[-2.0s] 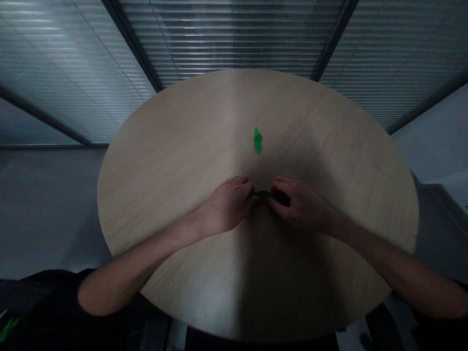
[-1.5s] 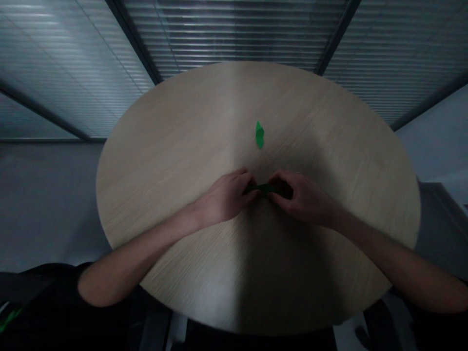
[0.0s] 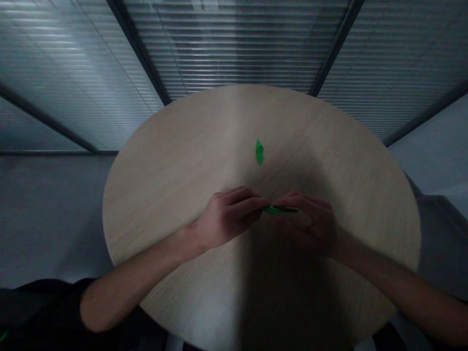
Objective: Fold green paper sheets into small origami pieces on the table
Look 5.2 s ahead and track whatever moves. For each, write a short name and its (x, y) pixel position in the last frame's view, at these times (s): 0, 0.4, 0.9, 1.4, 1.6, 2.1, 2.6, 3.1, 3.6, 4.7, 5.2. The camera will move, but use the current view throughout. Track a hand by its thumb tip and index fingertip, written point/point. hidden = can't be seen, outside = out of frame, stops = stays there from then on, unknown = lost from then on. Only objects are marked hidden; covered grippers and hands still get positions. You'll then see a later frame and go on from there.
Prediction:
left hand: (262, 211)/(270, 206) (266, 212)/(274, 207) (269, 212)/(275, 212) (274, 215)/(277, 209) (273, 216)/(277, 210) (272, 215)/(277, 212) (272, 214)/(275, 212) (272, 209)/(275, 212) (273, 207)/(270, 213) (267, 200)/(264, 208) (268, 201)/(265, 208)
right hand: (277, 220)/(275, 211) (280, 213)/(277, 211) (282, 213)/(278, 214) (282, 214)/(277, 215) (283, 214)/(277, 216) (285, 215)/(280, 216) (281, 215)/(280, 215) (281, 212)/(282, 217) (277, 210)/(277, 217) (291, 189)/(280, 202) (279, 201)/(279, 207)

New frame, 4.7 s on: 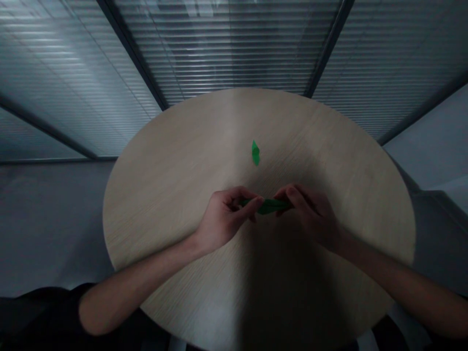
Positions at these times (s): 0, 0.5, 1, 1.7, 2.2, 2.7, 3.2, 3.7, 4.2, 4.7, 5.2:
left hand: (263, 200)/(261, 208) (264, 200)/(261, 208) (260, 196)/(255, 203) (262, 197)/(257, 205) (261, 199)/(258, 207) (264, 202)/(260, 208) (266, 203)/(263, 211) (268, 205)/(264, 211) (263, 199)/(260, 207) (266, 196)/(265, 198) (263, 198)/(263, 196)
right hand: (286, 188)/(276, 202) (275, 201)/(276, 207) (275, 202)/(277, 203) (277, 200)/(279, 208) (278, 202)/(279, 209) (276, 205)/(277, 214) (274, 207)/(274, 214) (272, 210)/(272, 216) (297, 189)/(269, 203) (275, 206)/(271, 204) (282, 210)/(271, 198)

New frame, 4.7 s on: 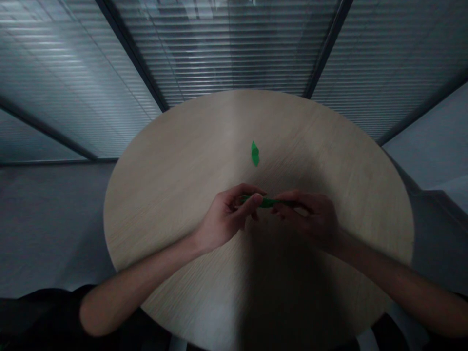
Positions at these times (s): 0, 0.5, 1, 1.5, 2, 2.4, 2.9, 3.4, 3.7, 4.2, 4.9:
left hand: (265, 196)/(265, 198) (263, 198)/(262, 197) (262, 205)/(263, 201) (261, 207)/(262, 210) (266, 207)/(263, 206) (269, 209)/(261, 198) (249, 218)/(260, 207) (259, 216)/(264, 214) (261, 216)/(264, 218) (259, 214)/(259, 218) (257, 211)/(255, 216)
right hand: (275, 206)/(271, 205) (282, 210)/(271, 199) (272, 209)/(267, 199) (272, 210)/(270, 208) (272, 208)/(270, 207) (271, 207)/(276, 206) (276, 209)/(270, 211) (269, 216)/(262, 216) (269, 214)/(263, 216) (268, 213)/(269, 213) (268, 211)/(271, 213)

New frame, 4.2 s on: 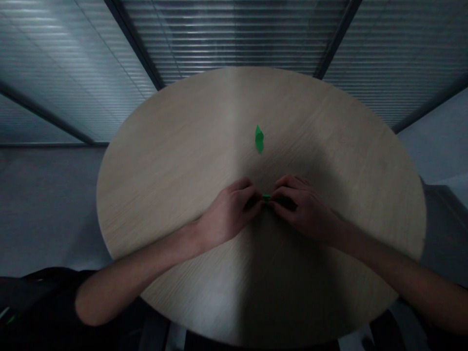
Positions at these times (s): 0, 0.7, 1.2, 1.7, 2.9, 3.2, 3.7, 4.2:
left hand: (261, 204)/(260, 208) (260, 200)/(257, 206) (261, 201)/(257, 205) (260, 201)/(256, 205) (257, 198)/(255, 193) (255, 198)/(252, 196) stops
right hand: (271, 203)/(271, 203) (271, 201)/(274, 203) (270, 201)/(275, 203) (270, 201)/(274, 203) (273, 198)/(276, 195) (273, 198)/(276, 194) (273, 199)/(274, 191) (273, 200)/(269, 189)

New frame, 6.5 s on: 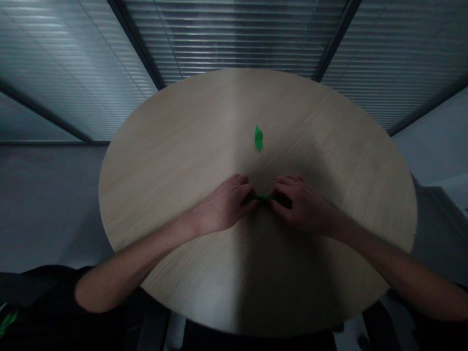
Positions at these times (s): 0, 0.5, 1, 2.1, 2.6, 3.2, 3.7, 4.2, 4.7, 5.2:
left hand: (259, 202)/(252, 207) (257, 199)/(249, 206) (258, 204)/(254, 207) (266, 203)/(269, 196) (268, 195)/(268, 193) (266, 193)/(270, 193) (266, 194)/(269, 195) (265, 194)/(266, 194) (267, 200)/(267, 199) (266, 195)/(268, 197)
right hand: (271, 201)/(274, 203) (270, 199)/(274, 204) (271, 204)/(271, 203) (275, 196)/(271, 190) (273, 195)/(271, 195) (275, 195)/(274, 195) (274, 194)/(272, 198) (276, 190)/(273, 197) (270, 196)/(271, 202) (273, 193)/(273, 199)

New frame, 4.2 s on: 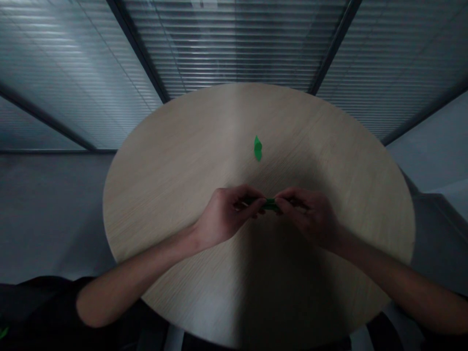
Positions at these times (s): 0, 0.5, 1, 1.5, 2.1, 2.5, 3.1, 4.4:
folded green paper: (269, 205) (268, 208) (269, 207) (270, 205) (271, 201) (272, 195) (269, 199) (272, 189)
right hand: (275, 200)/(273, 206) (270, 206)/(270, 211) (272, 203)/(273, 208) (274, 199)/(272, 206) (283, 188)/(272, 201) (271, 201)/(273, 202) (269, 202)/(267, 203) (276, 193)/(272, 194)

